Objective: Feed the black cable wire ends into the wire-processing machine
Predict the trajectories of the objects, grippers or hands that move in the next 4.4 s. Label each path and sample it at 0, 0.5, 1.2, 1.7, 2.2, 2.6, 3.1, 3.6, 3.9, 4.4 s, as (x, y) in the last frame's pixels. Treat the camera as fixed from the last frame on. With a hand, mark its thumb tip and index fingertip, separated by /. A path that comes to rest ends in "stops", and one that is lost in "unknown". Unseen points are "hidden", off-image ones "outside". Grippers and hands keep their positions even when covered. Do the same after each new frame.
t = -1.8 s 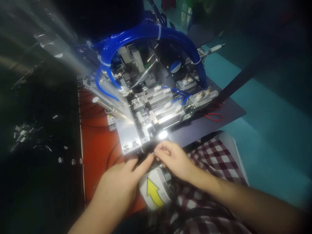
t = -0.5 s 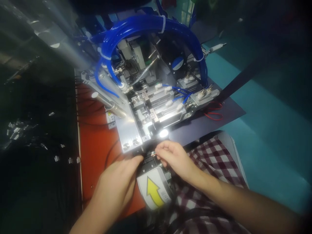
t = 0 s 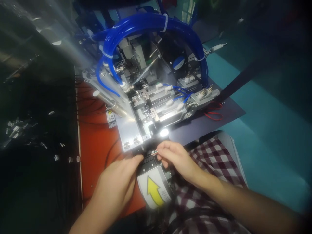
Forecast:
black cable with stripped wire ends: (148, 156) (146, 156) (124, 177) (124, 175) (119, 180) (122, 177) (119, 178) (115, 165) (115, 165) (117, 160)
left hand: (132, 168)/(141, 159) (135, 165)/(139, 160) (105, 197)/(115, 183) (92, 192)/(118, 175) (95, 193)/(112, 182) (96, 193)/(113, 182) (95, 192)/(113, 183) (97, 174)/(112, 168) (99, 174)/(111, 168) (110, 172)/(111, 157)
right hand: (157, 151)/(159, 157) (155, 149)/(158, 155) (164, 164)/(151, 159) (162, 166)/(143, 160) (159, 152)/(162, 161) (152, 154)/(159, 160) (180, 171)/(189, 180) (185, 188)/(194, 194) (183, 201)/(193, 206) (176, 221)/(183, 220)

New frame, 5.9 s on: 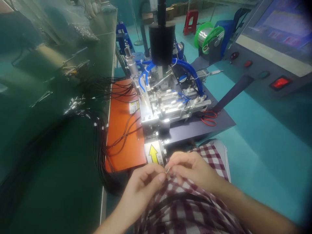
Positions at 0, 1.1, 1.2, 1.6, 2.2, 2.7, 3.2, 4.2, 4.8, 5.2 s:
black cable with stripped wire ends: (166, 172) (162, 168) (160, 166) (158, 155) (150, 137) (151, 139) (152, 141) (159, 153) (153, 144) (150, 142)
left hand: (167, 175)/(167, 183) (159, 166)/(159, 171) (158, 163)/(157, 170) (157, 157)/(156, 159) (151, 137)/(150, 144) (152, 139)/(149, 146) (152, 141)/(152, 146) (159, 152)/(156, 157) (152, 143)/(150, 149) (148, 142)/(148, 146)
right hand: (170, 169)/(168, 173) (166, 171)/(168, 178) (165, 168)/(166, 175) (162, 155)/(163, 161) (158, 140)/(151, 134) (158, 142)/(152, 138) (157, 142)/(154, 143) (157, 146)/(159, 149) (155, 142)/(155, 144) (151, 141)/(153, 145)

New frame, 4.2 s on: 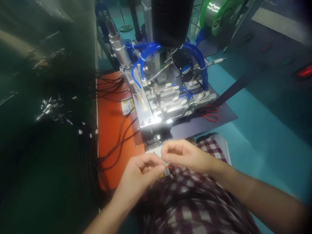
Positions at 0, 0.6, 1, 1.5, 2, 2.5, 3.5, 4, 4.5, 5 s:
black cable with stripped wire ends: (166, 166) (157, 154) (154, 153) (154, 153) (153, 152) (150, 153) (152, 154) stops
left hand: (166, 166)/(163, 169) (156, 154)/(153, 160) (152, 153)/(151, 157) (153, 153)/(151, 156) (152, 150)/(151, 156) (150, 150)/(150, 155) (155, 155)/(153, 161) (151, 153)/(152, 161) (152, 154)/(152, 162) (151, 153)/(150, 154)
right hand: (163, 157)/(166, 162) (160, 151)/(160, 153) (155, 151)/(158, 156) (157, 152)/(159, 159) (154, 153)/(156, 156) (153, 152)/(153, 156) (153, 149)/(155, 154) (154, 149)/(156, 157) (153, 152)/(154, 156) (155, 154)/(156, 158)

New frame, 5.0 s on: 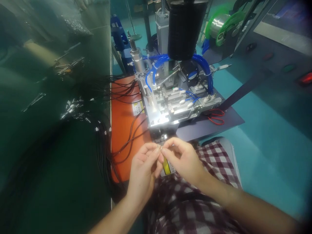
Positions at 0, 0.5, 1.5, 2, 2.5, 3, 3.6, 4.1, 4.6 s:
black cable with stripped wire ends: (161, 148) (162, 149) (167, 151) (163, 139) (159, 137) (159, 138) stops
left hand: (160, 148)/(159, 149) (160, 148)/(159, 153) (166, 148)/(163, 156) (159, 146)/(161, 143) (153, 140)/(158, 139) (150, 142)/(158, 140) stops
right hand: (163, 150)/(164, 153) (164, 149)/(166, 155) (169, 150)/(170, 158) (169, 135)/(170, 140) (168, 135)/(170, 139) (168, 135)/(169, 139) (168, 136)/(169, 139) (169, 136)/(169, 138) (171, 135)/(170, 137)

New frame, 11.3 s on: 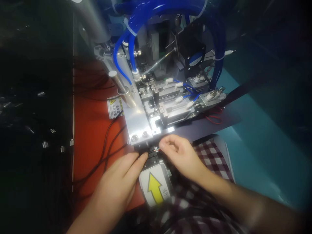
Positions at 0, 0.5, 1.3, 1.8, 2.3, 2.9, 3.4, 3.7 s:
black cable with stripped wire ends: (151, 152) (150, 153) (150, 152) (150, 153) (150, 152) (155, 151) (158, 149) (158, 149)
left hand: (131, 169)/(144, 157) (133, 168)/(145, 157) (134, 168)/(145, 157) (134, 168)/(145, 156) (134, 167)/(146, 156) (134, 166)/(151, 152) (134, 166)/(155, 150) (135, 164)/(155, 151)

